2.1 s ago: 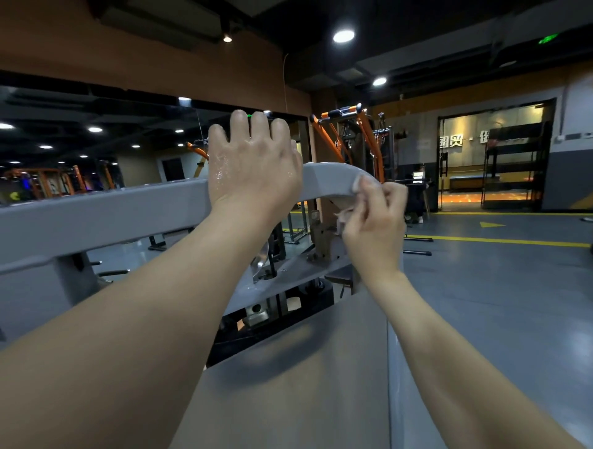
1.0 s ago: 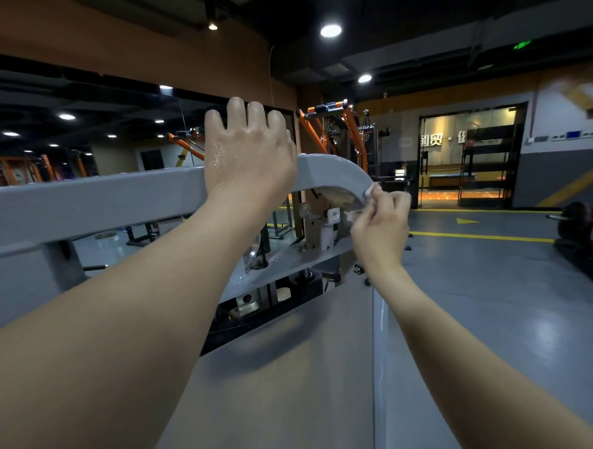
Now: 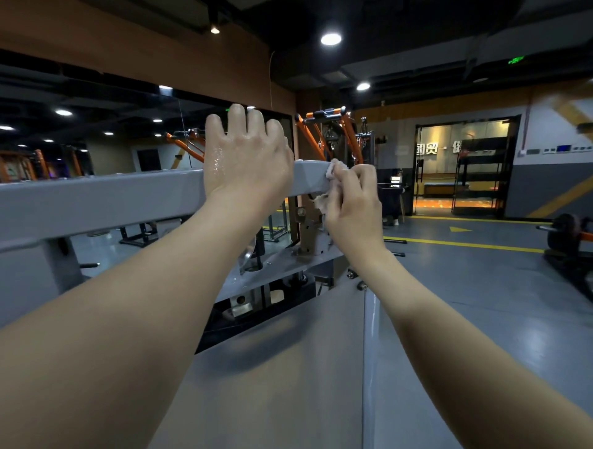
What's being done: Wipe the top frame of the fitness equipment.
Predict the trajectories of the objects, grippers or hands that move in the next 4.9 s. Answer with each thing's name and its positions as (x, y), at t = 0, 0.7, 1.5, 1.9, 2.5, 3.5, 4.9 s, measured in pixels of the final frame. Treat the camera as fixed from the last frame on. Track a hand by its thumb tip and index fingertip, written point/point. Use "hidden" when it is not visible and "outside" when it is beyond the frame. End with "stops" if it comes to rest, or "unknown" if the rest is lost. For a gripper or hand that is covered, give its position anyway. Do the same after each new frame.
crumpled white wipe: (326, 188) (370, 258) (351, 312) (358, 303) (354, 284) (342, 191) (347, 219)
left hand: (278, 141)/(257, 143) (312, 253)/(311, 247) (311, 290)/(320, 301) (355, 290)/(360, 311) (349, 283)/(338, 278) (303, 243)/(298, 254) (303, 241)/(297, 249)
right hand: (336, 185)/(335, 174) (378, 247)/(366, 250) (370, 304)/(363, 309) (361, 283)/(354, 287) (366, 263)/(365, 266) (347, 196)/(356, 190) (357, 218)/(357, 218)

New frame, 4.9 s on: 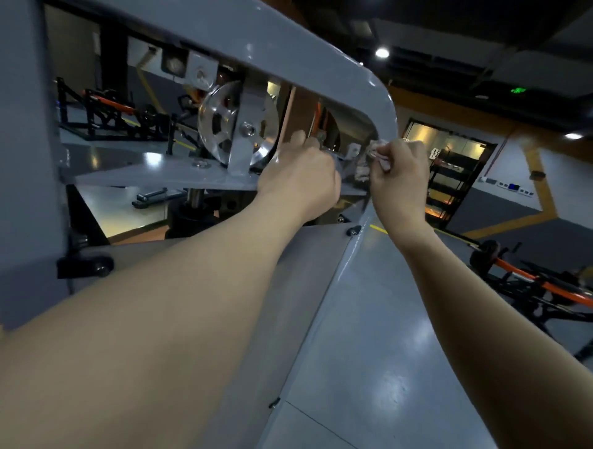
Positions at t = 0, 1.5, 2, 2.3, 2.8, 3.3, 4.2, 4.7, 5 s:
crumpled white wipe: (372, 157) (357, 176) (361, 183) (353, 174) (352, 181) (375, 186) (349, 182) (344, 187) (343, 189)
left hand: (328, 160)/(313, 171) (328, 164)/(315, 174) (328, 164)/(311, 171) (329, 167)/(310, 173) (328, 168)/(307, 175) (331, 168)/(309, 178) (335, 173)/(303, 178) (324, 170)/(310, 165) (321, 173)/(311, 164)
right hand: (383, 159)/(383, 159) (379, 173)/(368, 162) (375, 182)/(362, 168) (361, 207)/(357, 187) (376, 196)/(363, 188) (377, 191)/(373, 181) (351, 182)/(354, 193) (358, 196)/(347, 198) (355, 199)/(341, 200)

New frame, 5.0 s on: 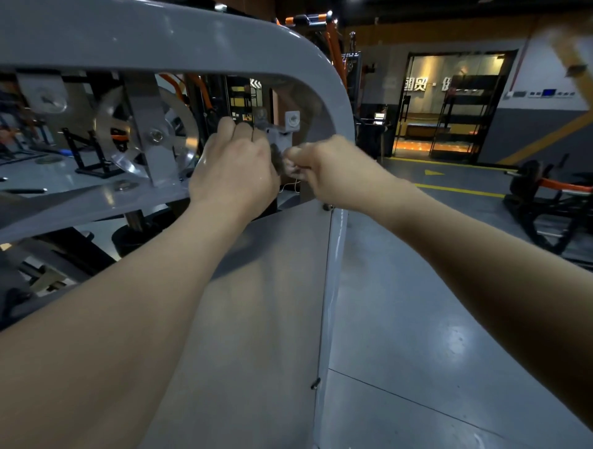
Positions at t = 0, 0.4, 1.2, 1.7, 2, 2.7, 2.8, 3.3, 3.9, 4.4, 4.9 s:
crumpled white wipe: (293, 165) (311, 159) hidden hidden (310, 157) (316, 167) (318, 169) (263, 169) (223, 171) (227, 174) (262, 158)
left hand: (260, 156)/(250, 148) (256, 155)/(250, 147) (258, 157)/(248, 154) (256, 156)/(248, 155) (268, 157)/(248, 156) (268, 152)/(253, 153) (266, 153)/(256, 152) (161, 186)/(157, 179) (153, 179)/(143, 167) (151, 175)/(144, 166) (152, 174)/(146, 164)
right hand: (309, 173)/(295, 178) (330, 163)/(311, 161) (312, 148)/(306, 148) (322, 161)/(315, 171) (325, 165)/(308, 160) (336, 167)/(297, 152) (329, 168)/(297, 156) (276, 170)/(255, 139) (233, 154)/(212, 145) (233, 161)/(221, 155) (265, 154)/(262, 157)

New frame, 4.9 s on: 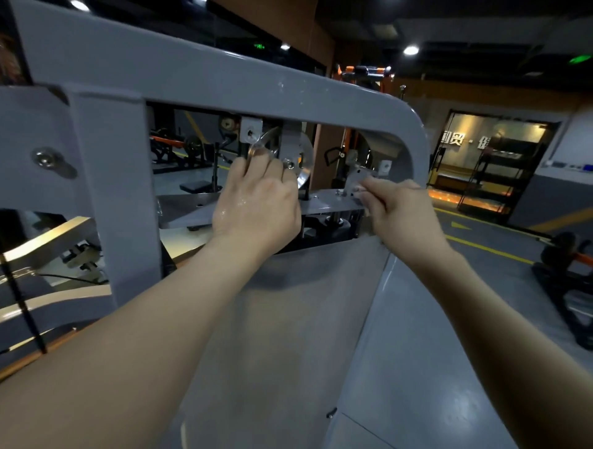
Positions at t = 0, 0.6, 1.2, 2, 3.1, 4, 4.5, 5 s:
crumpled white wipe: (361, 194) (320, 198) (301, 206) (258, 217) (183, 226) (186, 211) (189, 219) (186, 230)
left hand: (283, 193)/(275, 184) (280, 198)/(274, 190) (243, 263)/(240, 216) (140, 266)/(151, 217) (155, 259)/(156, 240) (155, 262)/(154, 245) stops
right hand: (367, 192)/(360, 193) (324, 184)/(322, 193) (319, 211)/(302, 210) (268, 216)/(247, 193) (181, 211)/(200, 224) (194, 182)/(182, 177) (183, 194)/(192, 208) (174, 205)/(182, 225)

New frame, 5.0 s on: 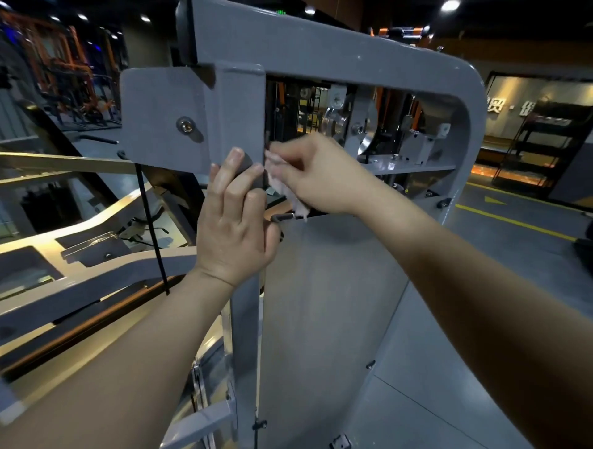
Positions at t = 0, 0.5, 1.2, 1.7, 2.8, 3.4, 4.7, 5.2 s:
crumpled white wipe: (285, 185) (286, 179) (362, 170) (407, 165) (490, 117) (482, 151) (489, 110) (471, 75)
left hand: (261, 211)/(262, 198) (262, 212)/(261, 200) (272, 227)/(277, 212) (391, 176)/(397, 167) (436, 153)/(423, 140) (439, 154)/(421, 141) (439, 162)/(420, 137) (446, 162)/(421, 145)
right hand: (277, 164)/(282, 181) (301, 177)/(289, 178) (378, 178)/(361, 176) (425, 180)/(411, 163) (497, 117)/(503, 106) (489, 143)/(487, 150) (495, 112)/(492, 111) (481, 88)/(476, 71)

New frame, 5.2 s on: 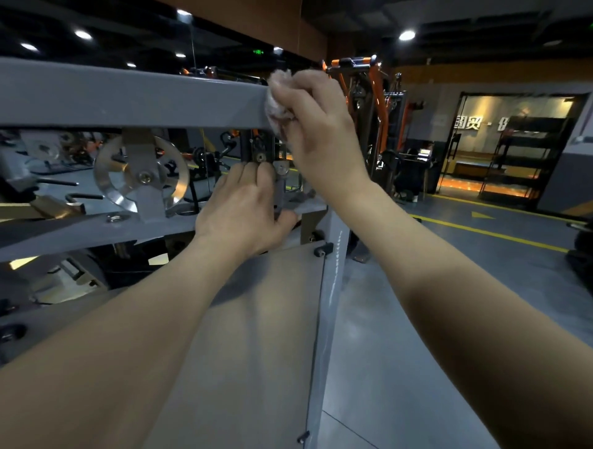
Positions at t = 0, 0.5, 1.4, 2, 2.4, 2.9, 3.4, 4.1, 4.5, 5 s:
crumpled white wipe: (277, 102) (338, 154) (358, 302) (323, 345) (379, 318) (372, 312) (362, 301) (354, 222) (349, 224) (348, 253)
left hand: (287, 207)/(264, 187) (286, 209)/(264, 183) (270, 259)/(265, 254) (300, 337)/(300, 345) (378, 307)/(373, 303) (359, 301)/(358, 306) (355, 281)/(354, 289) (313, 279)/(310, 242) stops
right hand: (291, 117)/(285, 96) (342, 162)/(338, 159) (359, 286)/(363, 293) (351, 326)/(339, 335) (389, 295)/(379, 304) (366, 329)/(364, 301) (348, 313)/(357, 285) (354, 227)/(354, 217) (349, 231)/(347, 226) (347, 256)/(344, 251)

